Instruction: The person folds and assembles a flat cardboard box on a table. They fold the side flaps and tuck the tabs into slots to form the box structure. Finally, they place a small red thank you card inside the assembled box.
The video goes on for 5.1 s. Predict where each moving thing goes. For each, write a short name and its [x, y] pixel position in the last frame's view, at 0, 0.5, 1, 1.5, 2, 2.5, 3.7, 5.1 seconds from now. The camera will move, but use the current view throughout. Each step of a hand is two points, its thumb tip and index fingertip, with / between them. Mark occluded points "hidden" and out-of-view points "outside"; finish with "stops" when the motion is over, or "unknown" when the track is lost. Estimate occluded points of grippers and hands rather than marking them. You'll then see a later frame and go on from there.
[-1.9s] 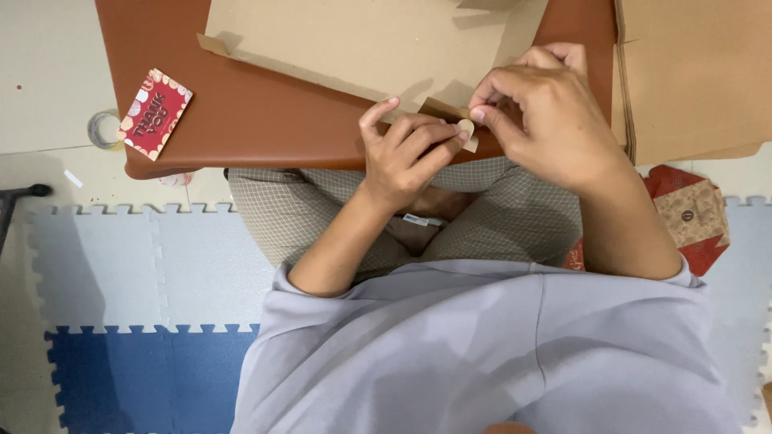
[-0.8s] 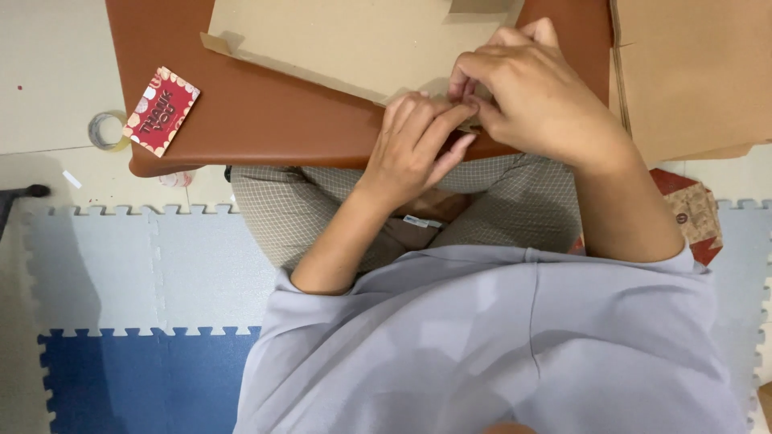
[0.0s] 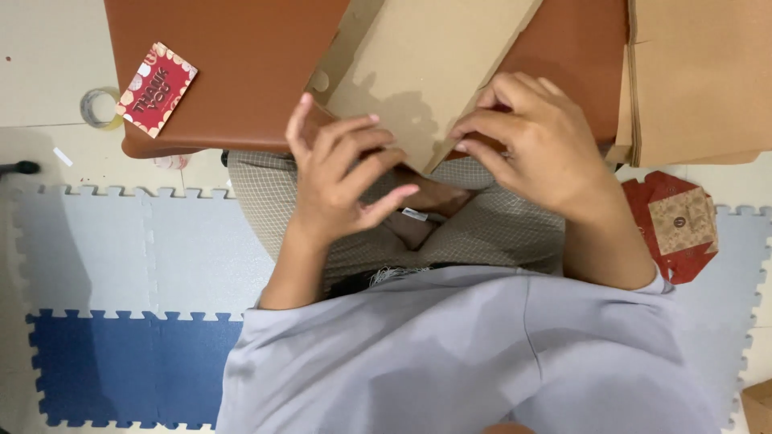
brown cardboard box: [416, 66] [406, 66] [411, 65] [411, 63] [406, 62] [404, 63] [404, 61] [405, 54]
left hand: [416, 179]/[396, 153] [403, 159]/[393, 160] [403, 155]/[410, 151] [396, 155]/[395, 160] [394, 153]/[388, 162] [393, 148]/[389, 150] [396, 155]/[405, 138] [400, 153]/[391, 152]
right hand: [459, 143]/[457, 131] [427, 156]/[426, 157] [434, 158]/[441, 169] [429, 146]/[436, 165] [423, 145]/[416, 154] [418, 146]/[410, 148] [412, 150]/[422, 166] [413, 133]/[406, 132]

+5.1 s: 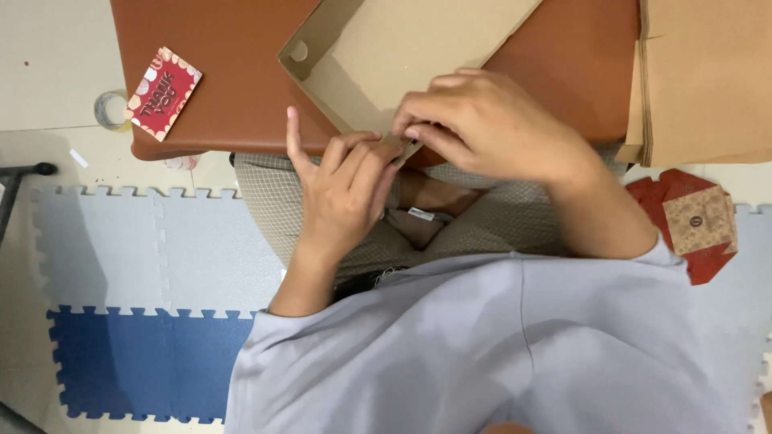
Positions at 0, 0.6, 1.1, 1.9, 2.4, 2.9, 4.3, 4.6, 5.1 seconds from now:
brown cardboard box: [402, 54] [385, 51] [412, 51] [400, 63] [396, 72] [393, 72] [378, 64] [371, 57] [370, 53]
left hand: [398, 154]/[389, 153] [400, 152]/[385, 157] [368, 148]/[358, 147] [406, 131]/[407, 151] [409, 149]/[413, 163] [406, 150]/[413, 160] [398, 132]/[401, 163] [404, 125]/[414, 119] [397, 124]/[390, 117]
right hand: [410, 133]/[403, 133] [412, 136]/[400, 145] [381, 145]/[379, 138] [448, 98]/[462, 92] [426, 120]/[434, 119] [423, 123]/[430, 123] [419, 113]/[415, 134] [427, 93]/[400, 94] [413, 108]/[418, 114]

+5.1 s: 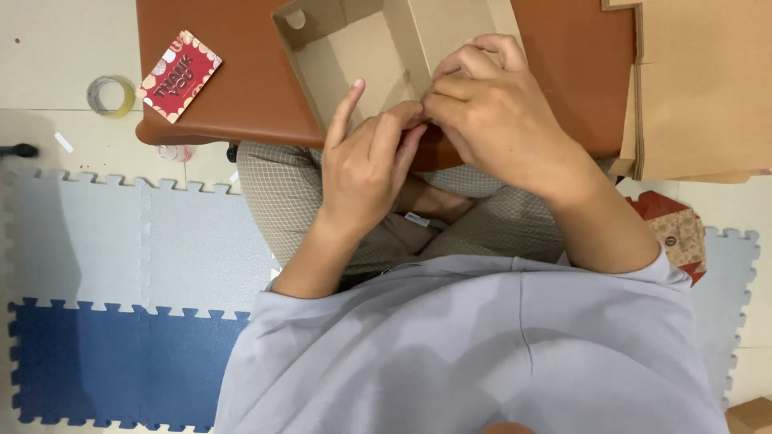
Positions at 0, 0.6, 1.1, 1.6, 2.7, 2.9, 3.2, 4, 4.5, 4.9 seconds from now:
brown cardboard box: [398, 51] [451, 61] [457, 44] [443, 49] [458, 54] [458, 54] [460, 52] [464, 41] [456, 44] [454, 45]
left hand: [418, 119]/[412, 111] [405, 160]/[421, 140] [421, 86]/[422, 83] [391, 76]/[383, 76] [445, 99]/[450, 109] [447, 96]/[448, 105] [447, 87]/[442, 100] [419, 102]/[470, 65] [441, 83]/[436, 93] [391, 136]/[406, 79]
right hand: [431, 108]/[436, 113] [508, 126]/[481, 118] [466, 106]/[464, 101] [504, 107]/[495, 108] [455, 127]/[459, 141] [455, 125]/[460, 141] [457, 120]/[458, 133] [471, 101]/[468, 116] [462, 103]/[459, 104] [485, 98]/[470, 102]

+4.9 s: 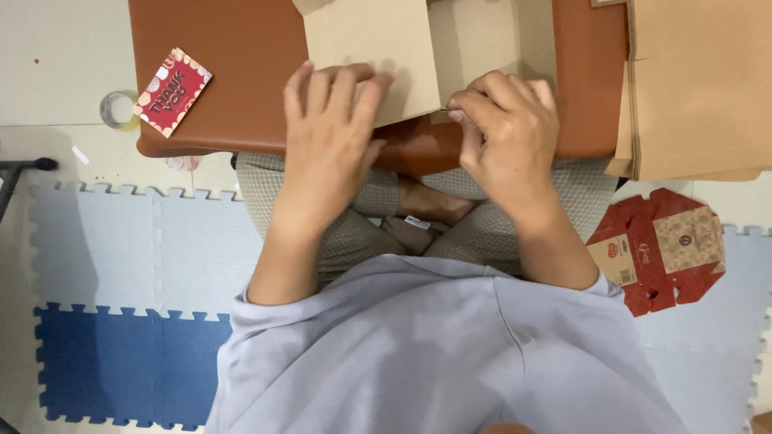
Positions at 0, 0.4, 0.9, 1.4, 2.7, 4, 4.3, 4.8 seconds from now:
brown cardboard box: [432, 51] [442, 58] [449, 76] [448, 76] [452, 75] [453, 68] [456, 65] [467, 64]
left hand: [376, 143]/[384, 87] [363, 141]/[352, 143] [362, 167]/[367, 159] [367, 156]/[383, 159] [380, 148]/[373, 162] [400, 164]/[402, 159] [408, 170]/[406, 170] [410, 165]/[413, 166]
right hand: [468, 102]/[452, 106] [432, 147]/[447, 107] [400, 159]/[400, 169] [394, 165]/[400, 184] [391, 159]/[397, 183] [424, 152]/[414, 155] [423, 154]/[429, 169] [420, 155]/[424, 167]

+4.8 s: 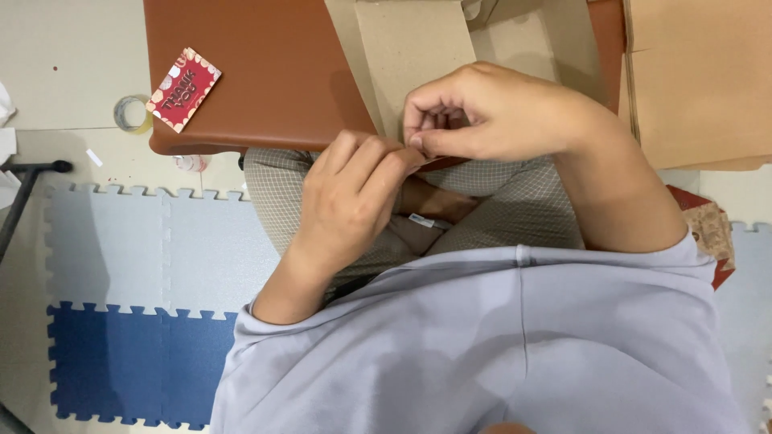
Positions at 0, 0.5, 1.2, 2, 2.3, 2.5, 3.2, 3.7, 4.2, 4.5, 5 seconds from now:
brown cardboard box: [464, 54] [451, 69] [491, 77] [500, 65] [498, 63] [502, 64] [494, 60] [491, 54] [453, 47] [428, 42] [408, 48]
left hand: [410, 152]/[413, 154] [419, 177]/[400, 169] [450, 142]/[452, 149] [480, 150]/[480, 149] [486, 154]/[481, 156] [489, 157]/[485, 156] [497, 146]/[487, 162] [501, 140]/[505, 143] [487, 117]/[473, 108] [396, 137]/[368, 119] [394, 131]/[398, 116]
right hand: [420, 145]/[424, 156] [435, 160]/[418, 173] [575, 140]/[562, 121] [506, 130]/[514, 135] [511, 121]/[519, 131] [504, 136]/[512, 145] [511, 145]/[512, 154] [525, 138]/[514, 135] [531, 102]/[535, 107] outside/[596, 16] [450, 117]/[456, 113]

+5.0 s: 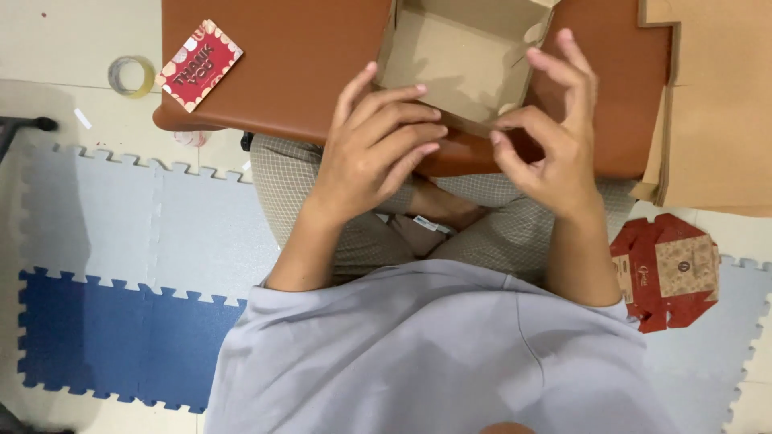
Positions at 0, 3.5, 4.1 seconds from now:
brown cardboard box: [464, 54] [458, 71] [457, 74]
left hand: [438, 141]/[444, 126] [356, 3]/[349, 13] [356, 103]/[367, 48]
right hand: [494, 131]/[500, 127] [573, 26]/[578, 32] [559, 113]/[565, 60]

